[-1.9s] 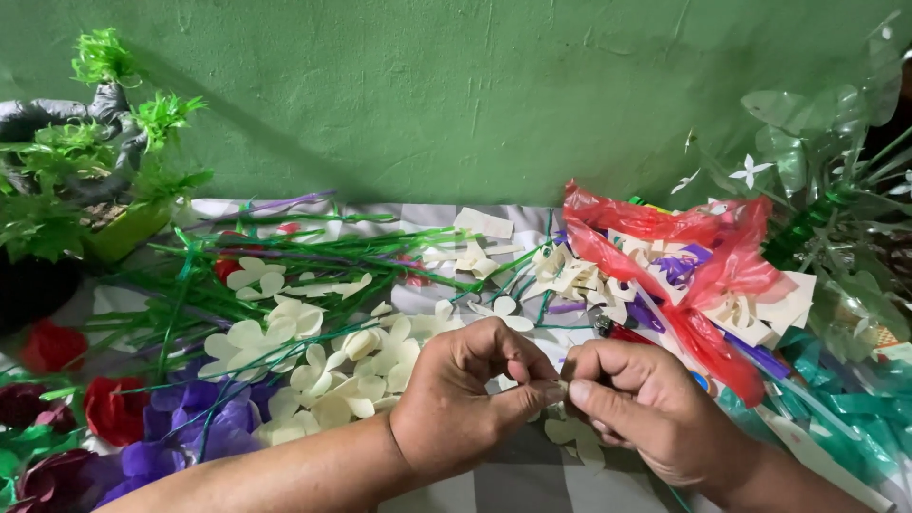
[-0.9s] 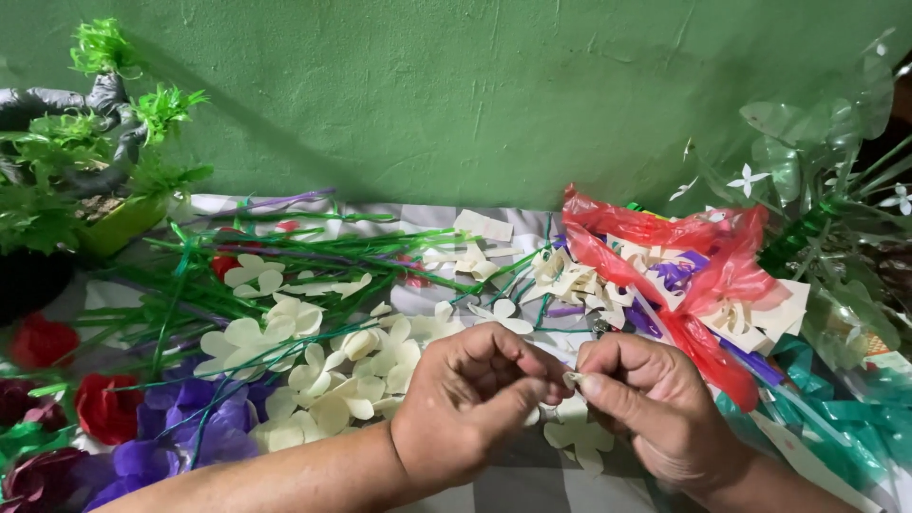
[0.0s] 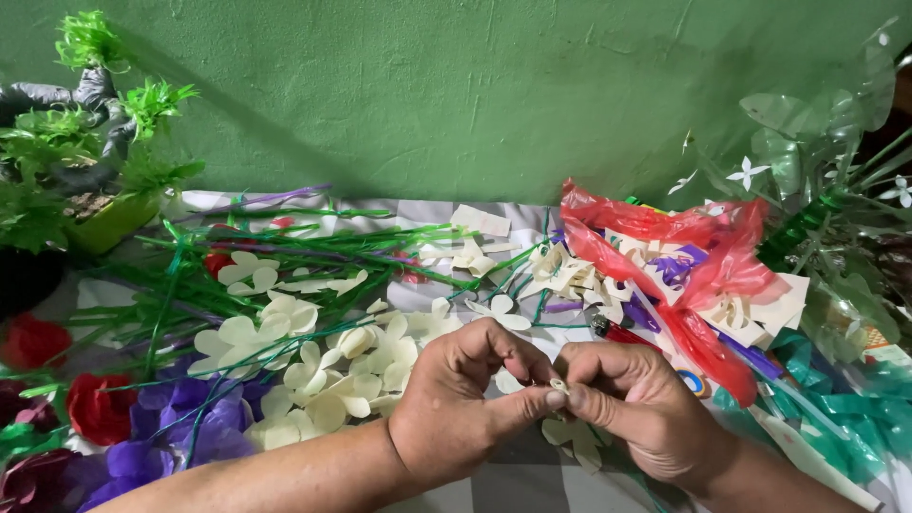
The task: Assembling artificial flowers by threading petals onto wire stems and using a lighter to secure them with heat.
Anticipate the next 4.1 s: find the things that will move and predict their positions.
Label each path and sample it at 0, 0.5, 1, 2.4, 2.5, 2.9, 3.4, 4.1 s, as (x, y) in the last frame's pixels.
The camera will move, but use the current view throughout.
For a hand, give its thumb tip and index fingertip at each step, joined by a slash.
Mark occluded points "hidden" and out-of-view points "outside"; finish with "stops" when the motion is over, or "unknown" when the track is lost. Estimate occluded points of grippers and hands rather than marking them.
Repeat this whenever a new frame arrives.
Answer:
green wire stem with cream bud: (560, 390) (552, 439) (555, 448) (532, 429) stops
left hand: (559, 397)/(517, 375) (540, 383)/(502, 364) (547, 406)/(514, 376) (540, 386)/(496, 367) (539, 389)/(497, 370) (545, 397)/(500, 375) (540, 395)/(503, 374) (535, 392)/(502, 372)
right hand: (565, 388)/(570, 412) (545, 410)/(560, 422) (543, 426)/(576, 434) (553, 399)/(550, 402) (548, 397)/(550, 405) (552, 392)/(558, 411) (554, 390)/(555, 402) (680, 296)/(682, 298)

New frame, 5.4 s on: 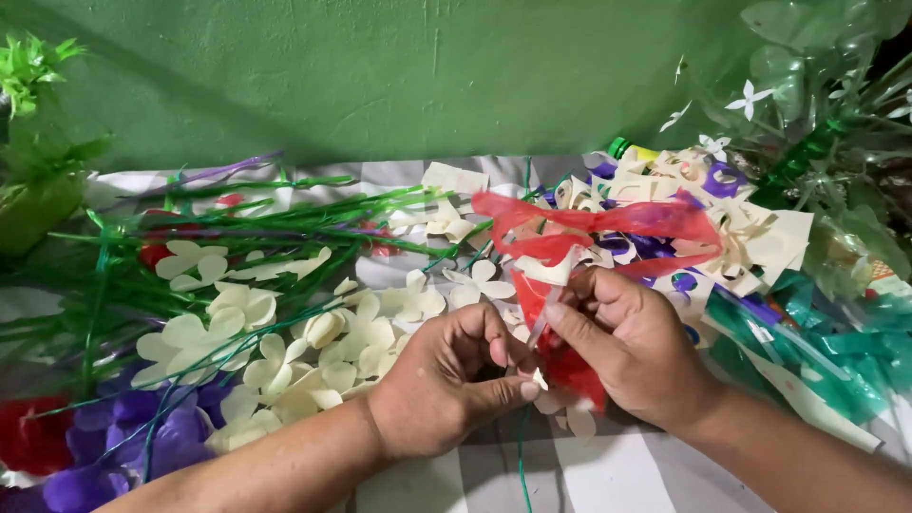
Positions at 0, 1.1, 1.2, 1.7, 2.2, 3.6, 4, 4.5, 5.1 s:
red plastic bag: (584, 256) (572, 286) (613, 274) (692, 218) (700, 205) stops
translucent glue stick: (543, 319) (563, 330) (570, 322) (556, 312) (562, 305) (546, 298) (555, 296) (556, 302) (558, 304)
red lighter: (621, 296) (621, 296) (621, 296) (621, 296) (621, 296) (625, 244) (623, 266) (620, 278) (614, 281)
cream plastic scrap: (550, 268) (591, 287) (605, 264) (697, 199) hidden hidden hidden hidden hidden
left hand: (537, 388)/(495, 362) (531, 402)/(487, 373) (530, 400)/(488, 375) (526, 389)/(482, 376) (527, 388)/(484, 368) (514, 370)/(473, 351) (519, 373)/(474, 355) (524, 378)/(479, 358) (525, 379)/(478, 360)
right hand: (552, 311)/(546, 307) (580, 316)/(569, 285) (624, 269)/(612, 255) (708, 190)/(713, 180) (705, 235)/(687, 197) (633, 245)/(617, 265) (625, 231)/(616, 269) (631, 250)/(614, 293) (621, 264)/(617, 297)

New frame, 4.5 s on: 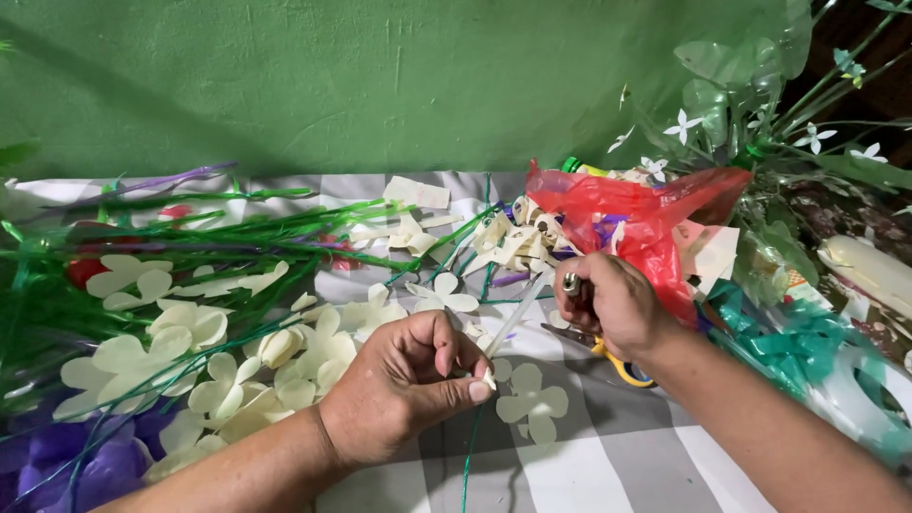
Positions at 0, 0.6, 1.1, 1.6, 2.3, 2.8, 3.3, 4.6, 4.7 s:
translucent glue stick: (516, 315) (517, 317) (515, 320) (515, 319) (515, 319) (515, 319) (515, 314) (504, 343) (501, 351)
red lighter: (574, 291) (569, 293) (563, 295) (562, 295) (561, 295) (561, 293) (562, 280) (547, 275) (547, 275)
left hand: (486, 391)/(441, 372) (487, 392)/(441, 375) (487, 393)/(441, 378) (486, 393)/(440, 378) (485, 391)/(439, 376) (486, 392)/(441, 376) (482, 385)/(435, 375) (471, 364)/(427, 352) (472, 362)/(427, 351)
right hand: (584, 264)/(568, 305) (574, 277)/(571, 309) (566, 268)/(559, 292) (567, 270)/(566, 294) (573, 274)/(562, 293) (572, 272)/(558, 289) (569, 262)/(559, 288) (517, 367)/(526, 370) (516, 372)/(526, 373)

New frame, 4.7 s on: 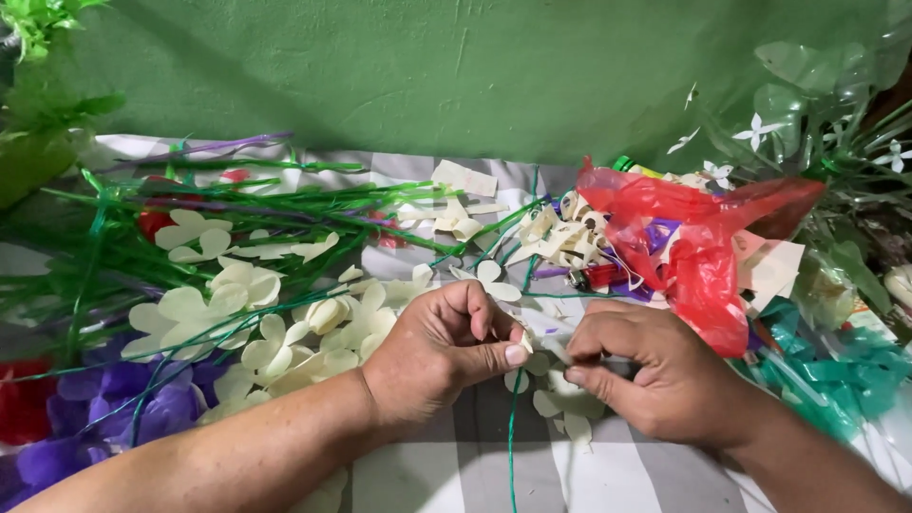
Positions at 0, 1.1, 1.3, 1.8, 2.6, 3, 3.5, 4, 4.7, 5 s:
translucent glue stick: (553, 346) (547, 353) (547, 354) (559, 349) (555, 356) (570, 342) (630, 254) (613, 275) (630, 286) (630, 286)
right hand: (566, 370)/(577, 371) (565, 368)/(577, 373) (562, 368)/(579, 372) (576, 366)/(591, 377) (570, 367)/(585, 376) (592, 351)/(603, 362) (639, 280)/(640, 285) (616, 300)/(633, 302) (534, 365)/(526, 348) (541, 358)/(535, 355)

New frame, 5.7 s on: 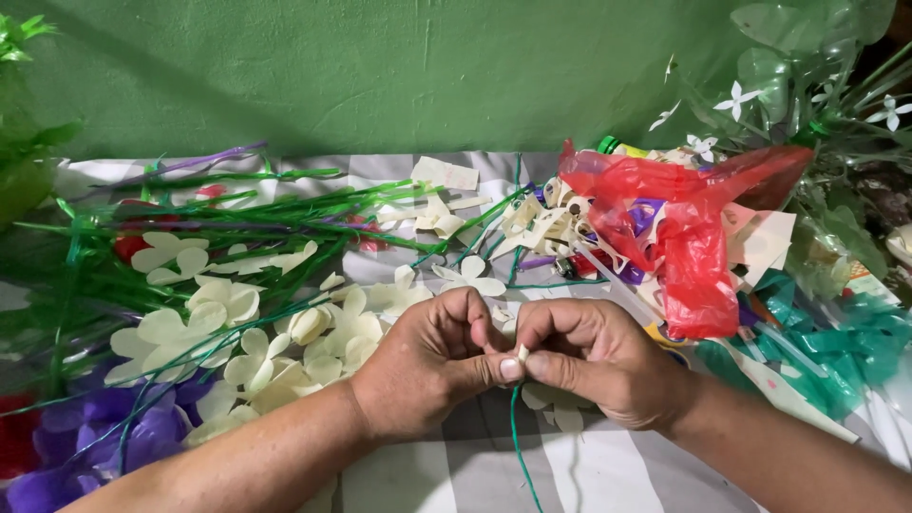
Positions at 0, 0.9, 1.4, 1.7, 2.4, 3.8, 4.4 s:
green wire stem with cream bud: (514, 425) (496, 419) (510, 380) (542, 376) (502, 396) (471, 316) (509, 355)
left hand: (517, 371)/(481, 347) (521, 386)/(490, 358) (498, 354)/(475, 331) (510, 363)/(505, 328) (527, 421)/(474, 419) (494, 335)/(441, 354) (537, 395)/(482, 405)
right hand: (529, 360)/(523, 367) (536, 347)/(520, 356) (586, 309)/(562, 280) (594, 307)/(580, 293) (586, 276)/(587, 290) (604, 367)/(610, 361) (568, 373)/(564, 370)

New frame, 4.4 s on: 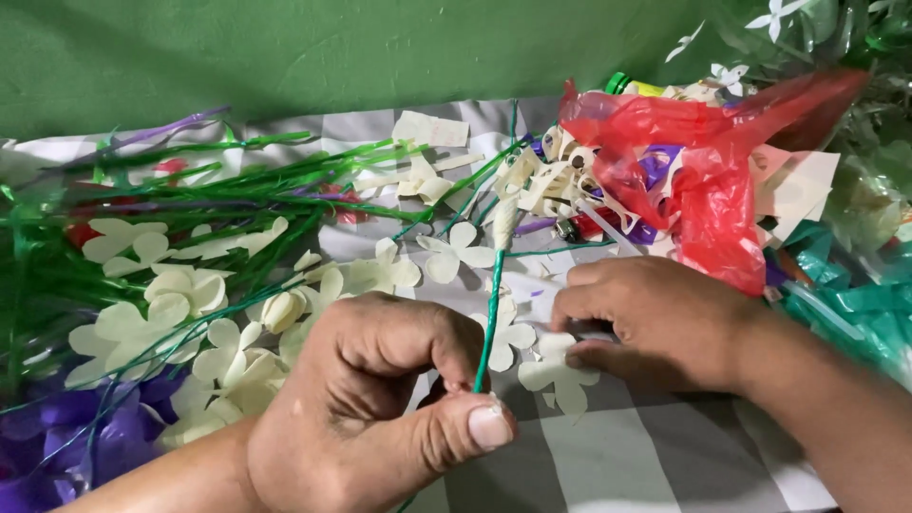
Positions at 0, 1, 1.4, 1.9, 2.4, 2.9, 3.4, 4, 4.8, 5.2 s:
green wire stem with cream bud: (486, 349) (373, 266) (387, 276) (478, 351) (458, 381) (423, 482) stops
small cream petal cutout: (599, 274) (599, 274) (599, 274) (602, 276) (595, 308) (531, 359) (525, 346) (517, 351) (511, 362) (503, 367)
left hand: (509, 413)/(445, 421) (447, 393)/(368, 405) (478, 359)/(408, 384) (505, 328)/(460, 367) (496, 319)/(457, 284) (521, 359)/(512, 365) (512, 343)/(503, 348) (509, 354)/(491, 331) (515, 363)/(486, 334) (520, 369)/(490, 341)
right hand: (564, 357)/(564, 346) (654, 201)/(626, 183) (633, 262)/(619, 262) (615, 270)/(620, 277) (602, 299)/(603, 314) (541, 348)/(539, 362) (529, 351)/(530, 356) (526, 353)/(524, 340) (534, 345)/(521, 350) (517, 363)/(515, 362)

